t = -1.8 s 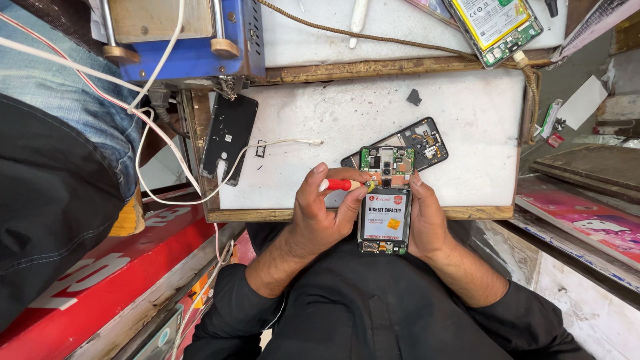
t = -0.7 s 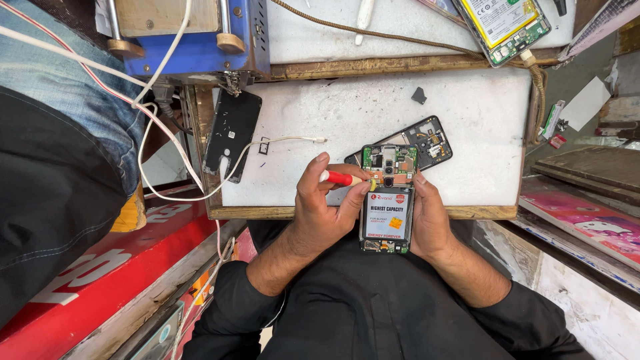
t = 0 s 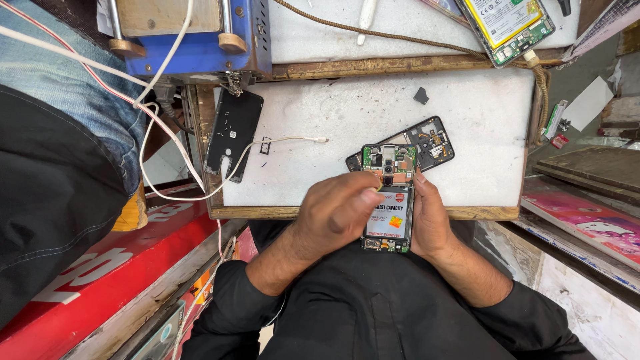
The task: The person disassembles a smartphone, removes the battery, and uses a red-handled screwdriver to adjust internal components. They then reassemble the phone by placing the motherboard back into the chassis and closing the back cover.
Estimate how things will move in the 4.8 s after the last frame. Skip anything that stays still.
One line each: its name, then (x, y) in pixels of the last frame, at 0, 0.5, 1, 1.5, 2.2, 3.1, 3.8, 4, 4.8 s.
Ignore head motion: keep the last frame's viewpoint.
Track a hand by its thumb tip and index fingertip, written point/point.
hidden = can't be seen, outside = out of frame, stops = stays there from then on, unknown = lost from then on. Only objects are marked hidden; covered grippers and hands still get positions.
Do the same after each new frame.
red-handled screwdriver: (364, 186) (380, 192) hidden hidden (289, 159) stops
opened smartphone with gold-printed screen: (388, 199) (389, 197) (389, 198) (394, 198) (489, 172) (497, 178) (390, 180) (383, 181) (345, 186)
left hand: (385, 198)/(375, 188) (373, 214)/(401, 203) (386, 210)/(404, 190) (387, 201)/(414, 187) (342, 174)/(336, 150) (394, 189)/(385, 137) (373, 167)/(387, 164) (370, 165)/(377, 176) (342, 171)/(349, 159)
right hand: (419, 173)/(383, 168) (420, 172)/(385, 165) (422, 171)/(387, 165) (423, 168)/(386, 167) (532, 159)/(492, 129) (539, 165)/(502, 138) (424, 166)/(403, 154) (417, 171)/(402, 162) (450, 155)/(447, 134)

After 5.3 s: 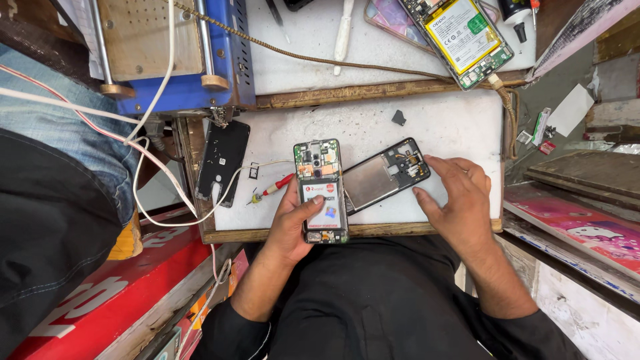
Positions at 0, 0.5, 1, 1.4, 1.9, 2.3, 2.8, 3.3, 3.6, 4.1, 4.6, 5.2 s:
opened smartphone with gold-printed screen: (321, 191) (332, 169) (368, 171) (364, 169) (378, 161) (379, 168) (373, 169) (372, 170) (374, 169) stops
left hand: (321, 200)/(318, 170) (331, 186)/(332, 151) (358, 187)/(366, 152) (357, 181)/(369, 153) (350, 182)/(377, 152) (364, 188)/(385, 161) (368, 188)/(388, 163) (366, 188)/(388, 162) (366, 188)/(387, 163) (379, 207)/(379, 167) (370, 196)/(381, 172) (371, 202)/(385, 171)
right hand: (417, 192)/(427, 158) (419, 185)/(420, 161) (416, 183)/(419, 160) (418, 178)/(425, 149) (408, 183)/(421, 145) (406, 184)/(420, 146) (406, 186)/(418, 147) (410, 183)/(417, 149) (409, 186)/(414, 156) stops

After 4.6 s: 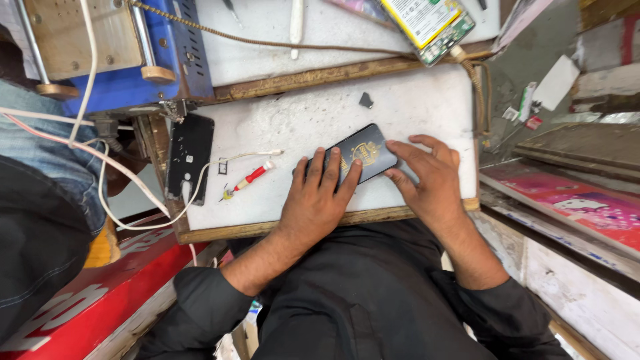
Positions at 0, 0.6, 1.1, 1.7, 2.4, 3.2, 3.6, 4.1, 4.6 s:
opened smartphone with gold-printed screen: (350, 161) (354, 161) (353, 162) (350, 158) (367, 169) (353, 194) (342, 200) (334, 197) (334, 193)
black phone midframe with metal plate: hidden hidden hidden hidden hidden hidden hidden (329, 178) (301, 183)
left hand: (348, 187)/(356, 161) (351, 192)/(361, 160) (352, 192)/(361, 160) (354, 193)/(358, 160) (369, 175)/(365, 154) (345, 207)/(340, 184) (334, 210)/(332, 189) (312, 202)/(314, 190) (326, 204)/(326, 189)
right hand: (385, 176)/(390, 144) (388, 175)/(392, 144) (387, 172)/(389, 150) (383, 177)/(387, 152) (380, 170)/(380, 139) (372, 197)/(366, 183) (358, 202)/(348, 187) (346, 197)/(325, 195) (358, 205)/(349, 199)

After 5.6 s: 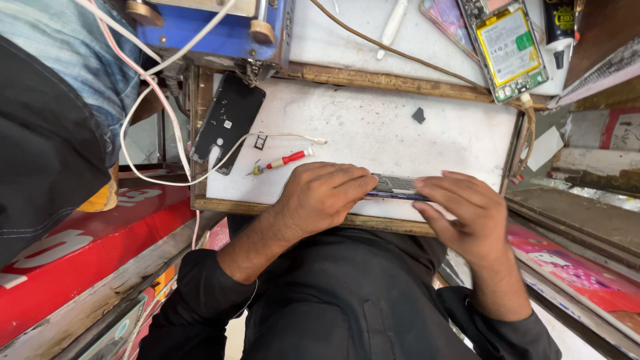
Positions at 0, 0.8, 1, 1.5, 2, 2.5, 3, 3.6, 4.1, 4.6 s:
opened smartphone with gold-printed screen: (385, 192) (382, 191) (381, 191) (397, 197) (409, 161) (401, 168) (403, 171) (398, 189) stops
left hand: (365, 193)/(371, 181) (371, 193)/(374, 181) (370, 192)/(375, 176) (385, 204)/(388, 182) (415, 201)/(381, 123) (401, 228)/(398, 136) (396, 221)/(392, 143) (396, 197)/(382, 180) (385, 193)/(376, 184) (393, 203)/(368, 167)
right hand: (417, 204)/(422, 187) (391, 199)/(390, 182) (386, 203)/(386, 180) (399, 202)/(405, 185) (413, 164)/(434, 150) (403, 184)/(434, 105) (406, 190)/(439, 117) (427, 196)/(426, 162) (415, 203)/(438, 162) (421, 185)/(432, 152)

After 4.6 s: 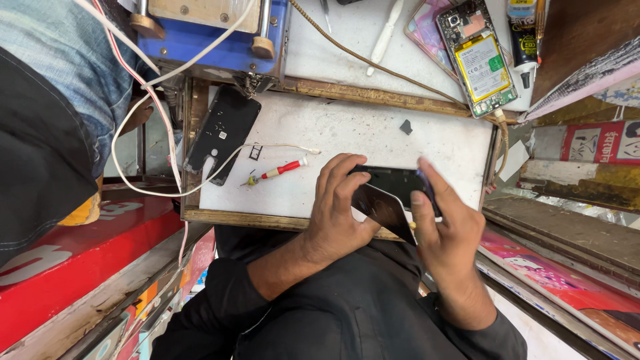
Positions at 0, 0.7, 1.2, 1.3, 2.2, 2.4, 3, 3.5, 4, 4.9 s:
opened smartphone with gold-printed screen: (390, 196) (382, 193) (374, 190) (374, 190) (362, 185) (358, 180) (367, 186) (371, 189) (370, 191) (384, 190)
left hand: (387, 209)/(366, 174) (358, 182)/(373, 178) (351, 177)/(370, 170) (350, 177)/(370, 169) (336, 175)/(357, 162) (330, 170)/(351, 157) (341, 177)/(363, 165) (346, 183)/(363, 174) (348, 183)/(363, 176) (364, 187)/(376, 184)
right hand: (414, 192)/(425, 161) (401, 197)/(418, 154) (394, 211)/(411, 227) (396, 212)/(411, 225) (388, 227)/(409, 240) (388, 234)/(407, 246) (400, 217)/(419, 193) (397, 208)/(408, 188) (396, 212)/(410, 193) (419, 207)/(406, 183)

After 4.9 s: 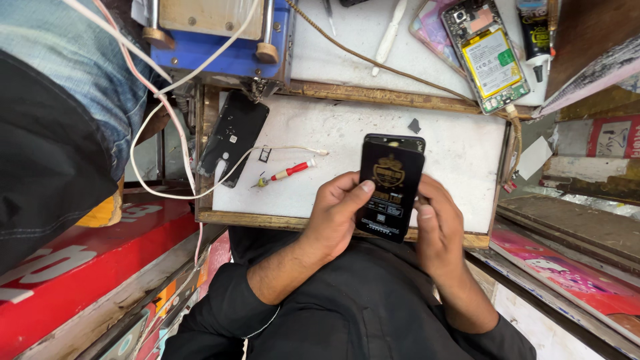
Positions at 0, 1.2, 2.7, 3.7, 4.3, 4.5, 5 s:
opened smartphone with gold-printed screen: (389, 187) (408, 190) (404, 196) (405, 196) (404, 194) (405, 195) (389, 202)
left hand: (368, 185)/(381, 182) (382, 207)/(387, 197) (409, 245)/(373, 154) (411, 244)/(372, 157) (410, 244)/(371, 156) (410, 244)/(373, 158) (396, 242)/(378, 159)
right hand: (424, 204)/(411, 180) (427, 183)/(404, 170) (422, 223)/(408, 177) (432, 220)/(410, 180) (436, 214)/(413, 175) (430, 214)/(416, 172) (422, 209)/(430, 193)

